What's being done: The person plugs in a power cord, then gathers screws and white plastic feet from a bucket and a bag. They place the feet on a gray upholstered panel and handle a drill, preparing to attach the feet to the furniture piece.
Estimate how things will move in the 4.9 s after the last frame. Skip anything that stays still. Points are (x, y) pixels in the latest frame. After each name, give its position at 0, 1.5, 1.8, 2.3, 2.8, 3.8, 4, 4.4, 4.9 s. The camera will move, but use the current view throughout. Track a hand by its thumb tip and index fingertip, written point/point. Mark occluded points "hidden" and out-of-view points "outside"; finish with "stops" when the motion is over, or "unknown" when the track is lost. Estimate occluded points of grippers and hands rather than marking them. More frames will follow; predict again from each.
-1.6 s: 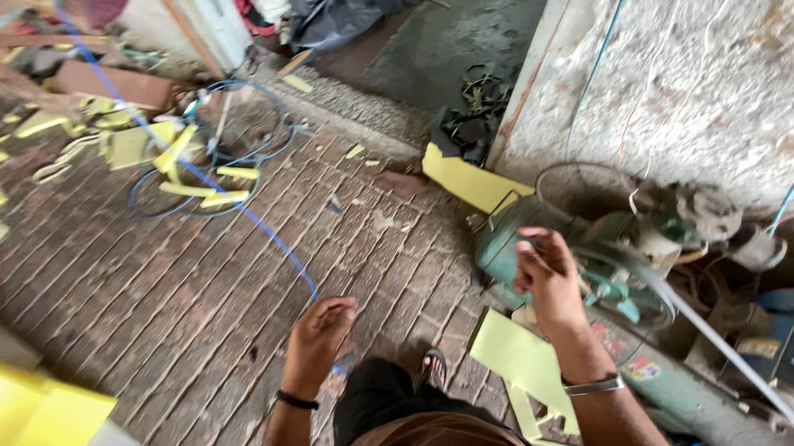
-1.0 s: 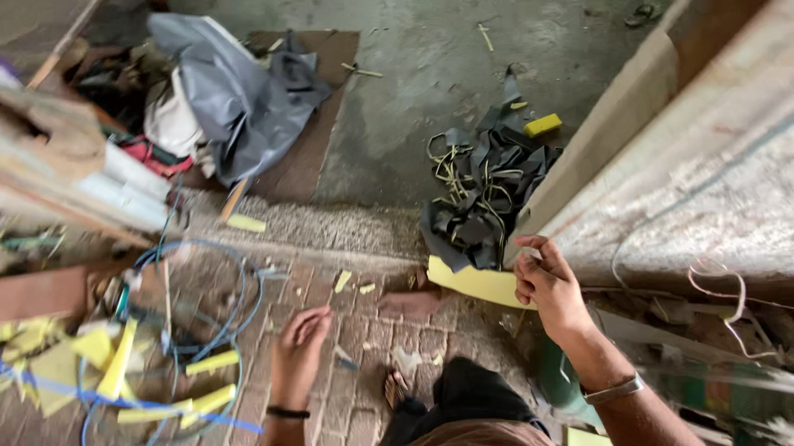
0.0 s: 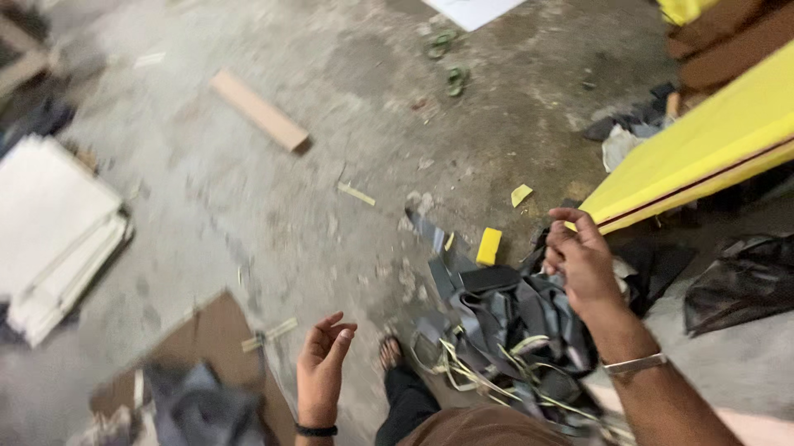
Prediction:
left hand: (344, 332)/(340, 320) outside outside outside outside outside outside outside outside
right hand: (555, 224)/(553, 215) outside outside outside outside outside outside outside outside

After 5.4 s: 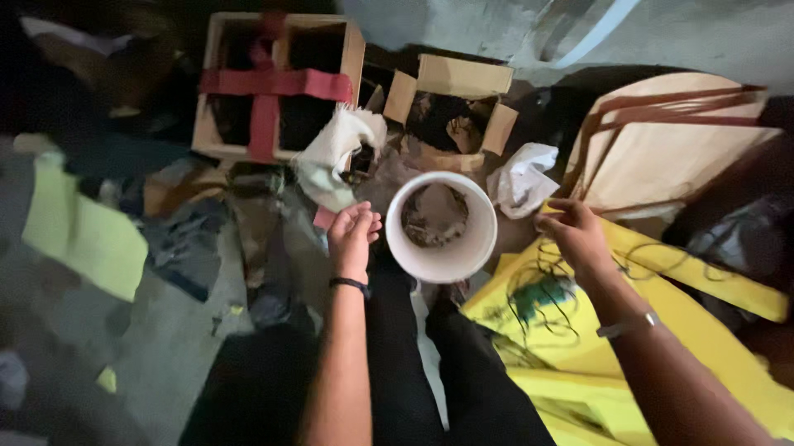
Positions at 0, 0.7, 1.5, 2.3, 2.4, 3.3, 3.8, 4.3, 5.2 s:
handful of black screws: hidden hidden hidden (424, 127) (412, 130) (429, 131) (414, 136) (421, 161) (460, 191)
left hand: (368, 213)/(369, 208) (416, 152)/(424, 159) (434, 152)/(429, 157) (397, 120)/(413, 115) (398, 112)/(414, 107) (411, 110)/(426, 105) (408, 123)/(414, 120) (409, 136)/(426, 128) (451, 170)/(471, 150)
right hand: (543, 219)/(550, 207) (436, 139)/(433, 111) (437, 131)/(429, 121) (438, 133)/(435, 123) (430, 133)/(427, 122) (445, 132)/(439, 121) (461, 92)/(452, 92) (462, 173)/(463, 163) (477, 197)/(477, 180)

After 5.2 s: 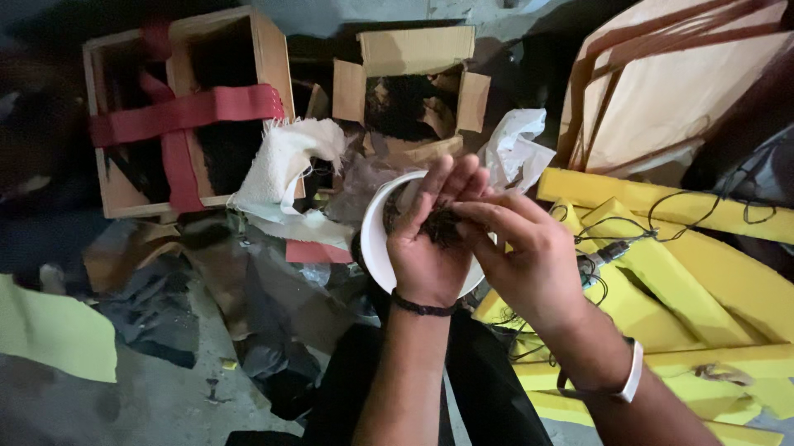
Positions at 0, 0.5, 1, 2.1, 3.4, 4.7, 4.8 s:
handful of black screws: (440, 227) (380, 226) (346, 182) (335, 180) outside outside outside
left hand: (420, 198)/(442, 164) (361, 205)/(374, 192) (336, 166)/(350, 164) (325, 164)/(339, 158) outside outside outside
right hand: (467, 232)/(461, 209) (440, 182)/(443, 168) (400, 124)/(401, 112) (398, 104)/(398, 97) outside outside outside

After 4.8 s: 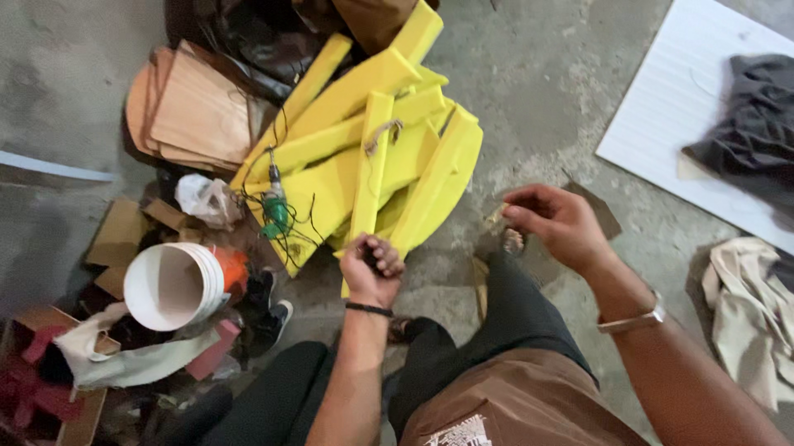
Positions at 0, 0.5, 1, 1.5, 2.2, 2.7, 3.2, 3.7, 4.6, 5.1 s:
handful of black screws: (371, 258) (533, 96) outside outside outside outside outside outside outside outside
left hand: (363, 233)/(371, 245) (510, 72)/(525, 74) outside outside outside outside outside outside outside outside
right hand: (514, 214)/(508, 203) (755, 40)/(738, 39) outside outside outside outside outside outside outside outside

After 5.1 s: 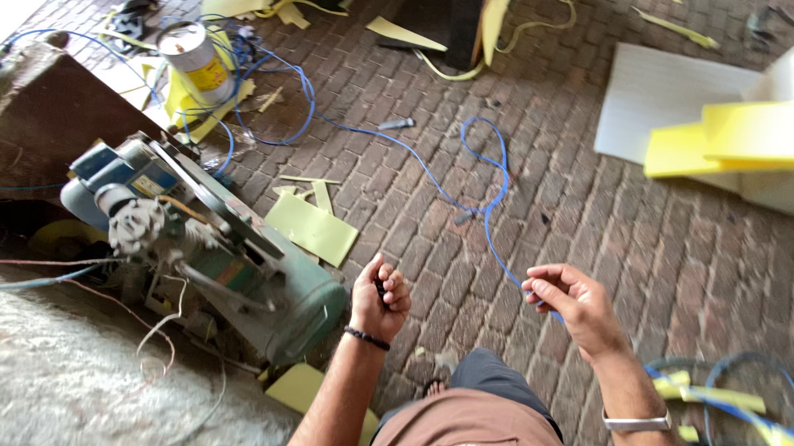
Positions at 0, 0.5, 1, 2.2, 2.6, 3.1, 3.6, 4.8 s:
handful of black screws: (381, 292) (324, 104) (266, 4) outside outside outside outside outside
left hand: (377, 257)/(380, 278) (312, 83)/(319, 91) outside outside outside outside outside outside
right hand: (540, 284)/(532, 277) (421, 48)/(416, 50) outside outside outside outside outside outside

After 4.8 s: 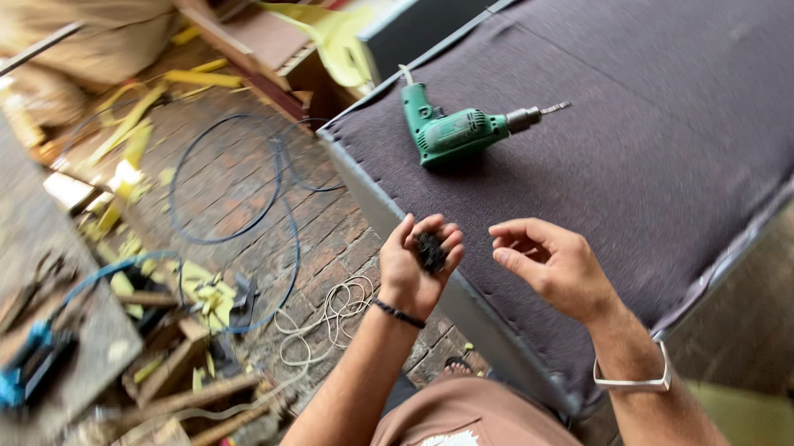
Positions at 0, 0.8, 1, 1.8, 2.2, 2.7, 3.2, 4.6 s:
handful of black screws: (429, 250) (463, 200) (485, 218) (517, 235) (509, 232) (425, 152) (349, 105) outside
single black screw: hidden hidden hidden hidden (569, 303) (456, 204) (396, 151) hidden
left hand: (406, 217)/(436, 220) (464, 160)/(497, 176) (497, 204)/(521, 194) (525, 207)/(561, 226) (521, 204)/(551, 221) (437, 120)/(446, 128) (349, 80)/(355, 82) outside
right hand: (499, 254)/(495, 235) (525, 230)/(528, 229) (569, 282)/(584, 277) (505, 251)/(519, 250) (557, 306)/(563, 307) (454, 208)/(462, 206) (394, 154)/(400, 151) outside

